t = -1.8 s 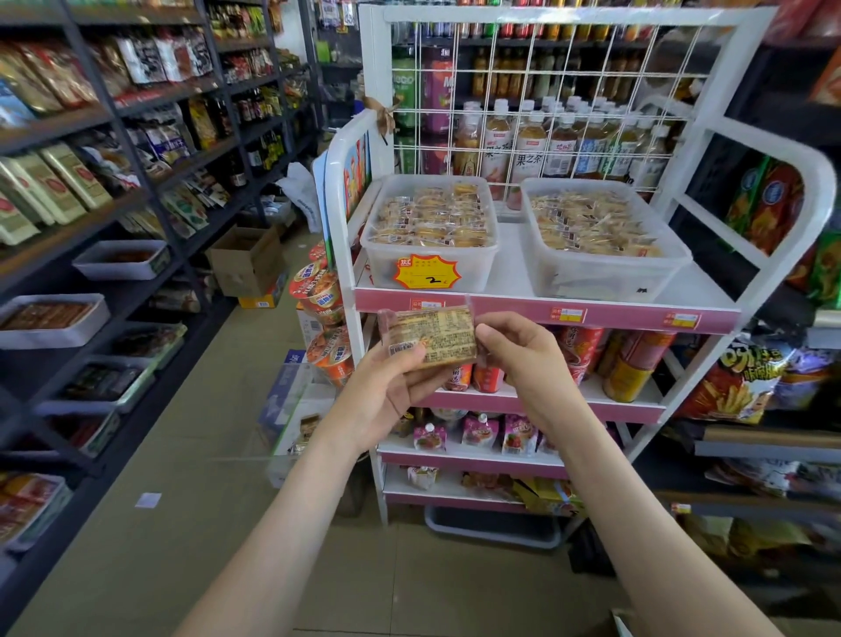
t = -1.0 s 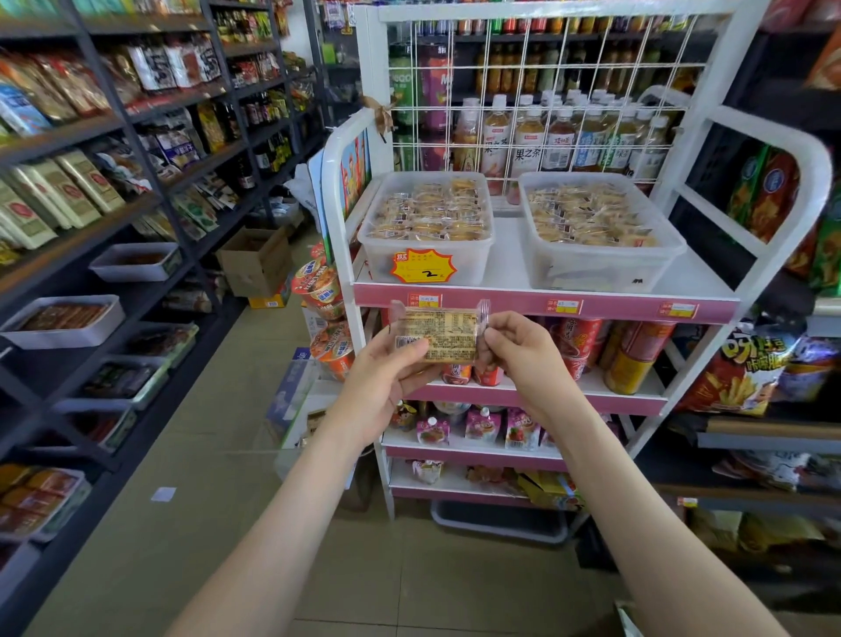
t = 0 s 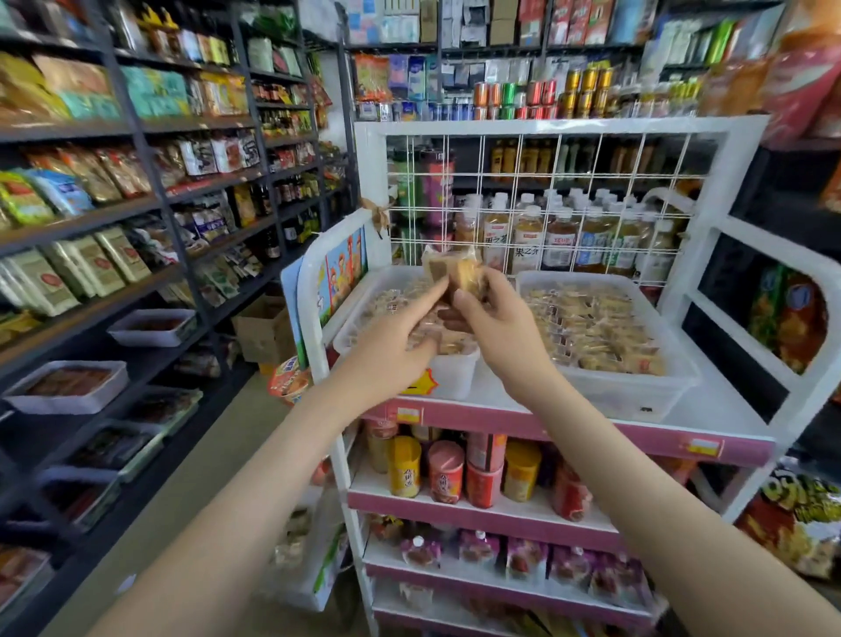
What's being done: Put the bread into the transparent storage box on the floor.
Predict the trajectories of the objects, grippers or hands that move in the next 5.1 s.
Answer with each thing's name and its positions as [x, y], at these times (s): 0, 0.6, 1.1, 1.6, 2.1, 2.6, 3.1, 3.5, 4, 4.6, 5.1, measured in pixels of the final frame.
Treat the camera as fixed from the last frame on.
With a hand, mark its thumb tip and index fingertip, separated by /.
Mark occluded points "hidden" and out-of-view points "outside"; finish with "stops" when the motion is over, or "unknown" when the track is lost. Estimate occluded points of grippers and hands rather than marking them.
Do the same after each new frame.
clear-wrapped bread slice packet: [455, 272] [397, 265] [394, 290] hidden hidden hidden hidden hidden hidden hidden hidden
clear-wrapped bread slice packet: hidden hidden hidden hidden [403, 345] [426, 304] [388, 383] [386, 416] [382, 411] [387, 407] [343, 405]
left hand: [440, 332]/[450, 271] [390, 284]/[373, 255] [407, 299]/[392, 283] [394, 316]/[389, 304] [387, 374]/[372, 352] [385, 386]/[375, 347] [355, 376]/[361, 368] [351, 420]/[355, 409] [344, 414]/[351, 385] [374, 402]/[364, 373] [330, 390]/[355, 382]
right hand: [458, 291]/[455, 273] [398, 264]/[401, 260] [392, 280]/[398, 290] [407, 315]/[407, 311] [395, 345]/[394, 341] [449, 275]/[448, 281] [433, 368]/[418, 365] [425, 396]/[415, 400] [432, 394]/[418, 403] [424, 386]/[409, 395] [386, 390]/[380, 380]

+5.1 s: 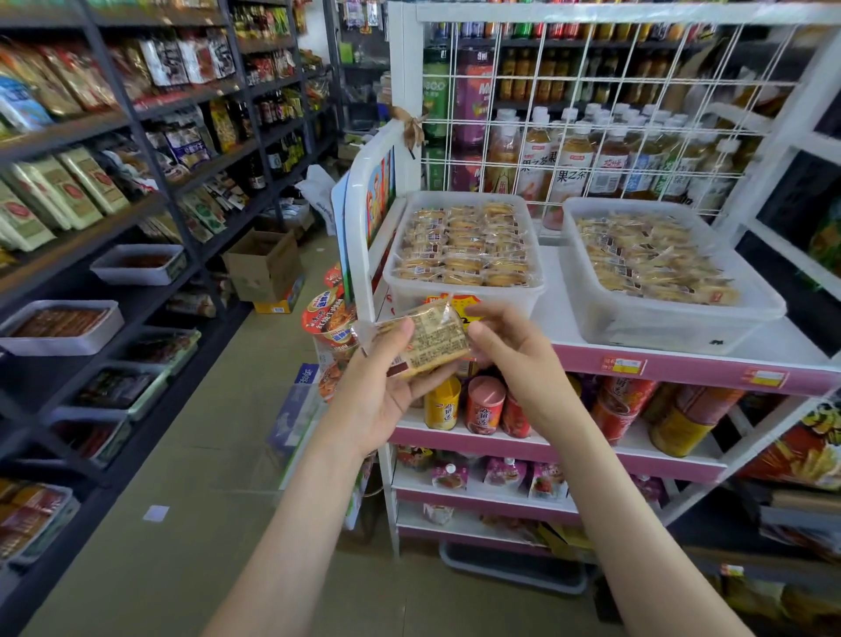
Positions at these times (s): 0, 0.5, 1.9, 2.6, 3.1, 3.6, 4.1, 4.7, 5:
clear-wrapped bread slice packet: [423, 340] [428, 347] [468, 221] [484, 266] [466, 279] hidden hidden hidden hidden
clear-wrapped bread slice packet: hidden hidden hidden hidden hidden [457, 271] [498, 239] [535, 545] outside
left hand: [415, 324]/[433, 316] [424, 339]/[430, 327] [423, 201]/[459, 206] [441, 258]/[431, 291] [454, 270]/[459, 266] [464, 298]/[456, 283] [462, 302]/[454, 278] [501, 540]/[493, 534] outside
right hand: [469, 324]/[461, 313] [474, 339]/[462, 330] [484, 216]/[484, 204] [504, 260]/[489, 240] [469, 265]/[468, 281] [468, 256]/[470, 263] [541, 210]/[539, 215] [594, 534]/[578, 540] outside

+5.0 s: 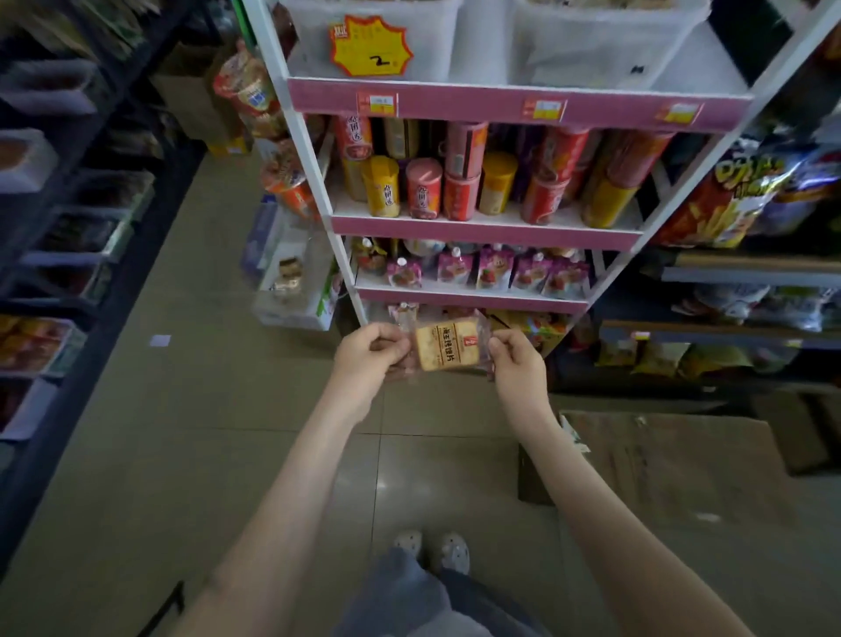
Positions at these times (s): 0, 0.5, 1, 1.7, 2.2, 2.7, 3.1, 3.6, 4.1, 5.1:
clear-wrapped bread slice packet: [447, 344] [413, 352] [380, 346] [421, 301] outside outside outside outside outside hidden
clear-wrapped bread slice packet: hidden hidden hidden hidden hidden hidden hidden outside outside [408, 142]
left hand: [405, 349]/[408, 345] [375, 354]/[371, 345] [373, 359]/[377, 332] [402, 307]/[413, 282] outside outside outside [378, 0]/outside outside [359, 158]/[362, 155]
right hand: [496, 339]/[483, 345] [463, 346]/[451, 348] [427, 334]/[426, 303] [471, 294]/[465, 283] [386, 2]/outside outside outside/[351, 2] outside outside [462, 136]/[455, 135]

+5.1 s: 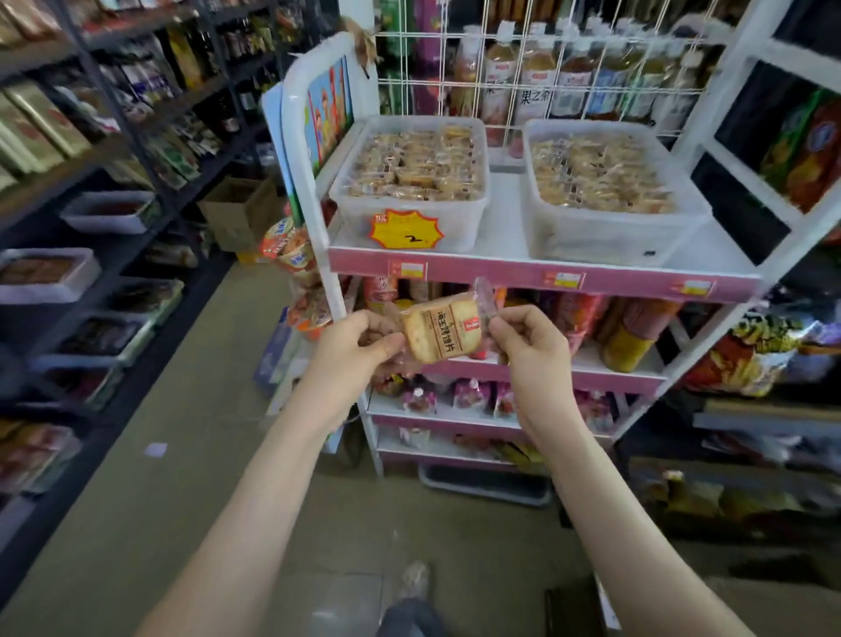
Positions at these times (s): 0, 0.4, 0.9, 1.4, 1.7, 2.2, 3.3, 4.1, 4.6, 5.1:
clear-wrapped bread slice packet: [443, 328] [426, 361] [375, 340] [370, 349] [362, 375] [383, 380] [412, 149] [407, 160] [408, 172] [408, 172]
left hand: [394, 341]/[398, 340] [374, 366]/[373, 368] [401, 334]/[397, 319] [386, 358]/[385, 325] [376, 384]/[377, 344] [392, 390]/[390, 351] [388, 154]/[381, 114] [406, 157]/[386, 147] [415, 181]/[391, 152] [417, 181]/[393, 150]
right hand: [494, 322]/[489, 325] [482, 354]/[474, 358] [393, 363]/[377, 365] [448, 328]/[447, 310] [431, 350]/[419, 352] [450, 356]/[437, 359] [419, 159]/[420, 147] [405, 168]/[396, 180] [412, 174]/[406, 164] [421, 155]/[414, 152]

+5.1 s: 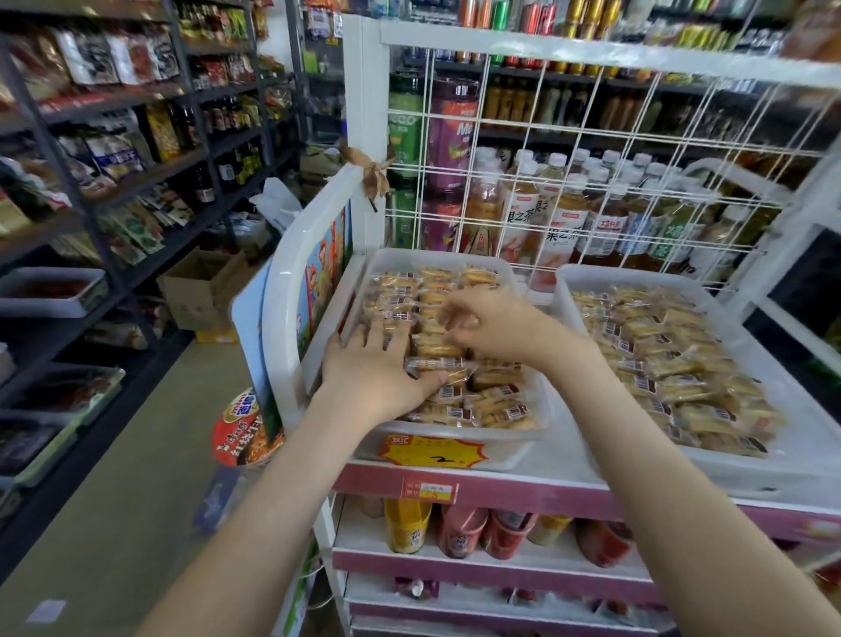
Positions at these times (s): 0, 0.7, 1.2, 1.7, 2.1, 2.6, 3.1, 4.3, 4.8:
clear-wrapped bread slice packet: [439, 340] [460, 289] [517, 465] outside outside outside outside outside [528, 341]
left hand: [446, 368]/[408, 312] [451, 370]/[402, 311] [470, 456]/[470, 432] outside outside outside outside outside [479, 443]/[457, 371]
right hand: [448, 328]/[438, 321] [464, 280]/[461, 271] [567, 453]/[548, 410] outside outside outside outside outside [531, 348]/[523, 333]

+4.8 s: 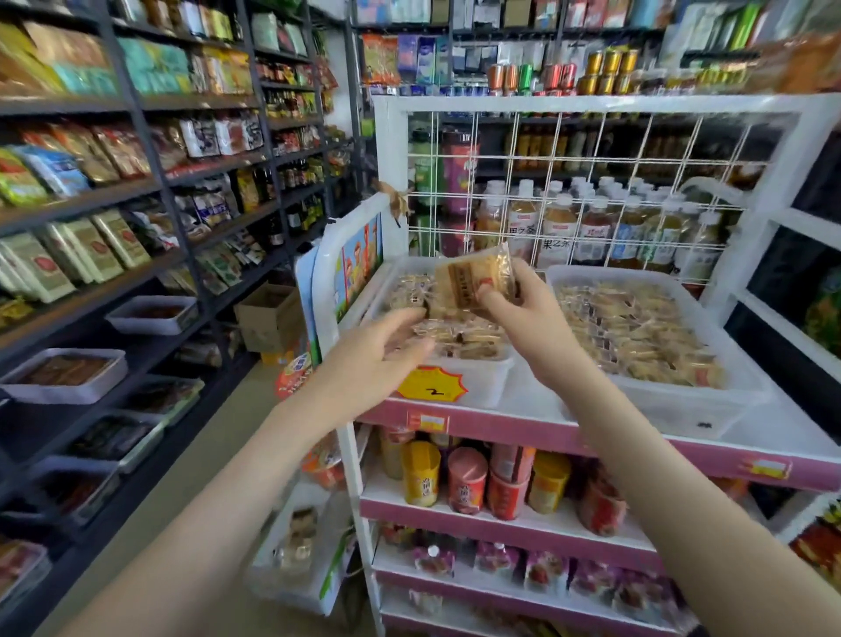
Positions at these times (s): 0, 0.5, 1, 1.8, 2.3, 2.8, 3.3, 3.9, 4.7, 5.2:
clear-wrapped bread slice packet: [473, 281] [442, 315] [447, 321] [447, 321] [447, 321] hidden hidden hidden hidden hidden
clear-wrapped bread slice packet: hidden hidden hidden [449, 313] [462, 261] [520, 392] outside outside outside outside
left hand: [435, 337]/[430, 304] [445, 314]/[421, 268] [447, 327]/[443, 294] [449, 329]/[451, 300] [448, 329]/[432, 303] [462, 402]/[475, 401] outside outside/[399, 630] outside/[422, 635] outside
right hand: [477, 288]/[473, 279] [446, 317]/[433, 302] [448, 307]/[446, 302] [451, 311]/[448, 303] [475, 249]/[473, 243] [564, 384]/[533, 387] outside outside outside/[556, 626] outside

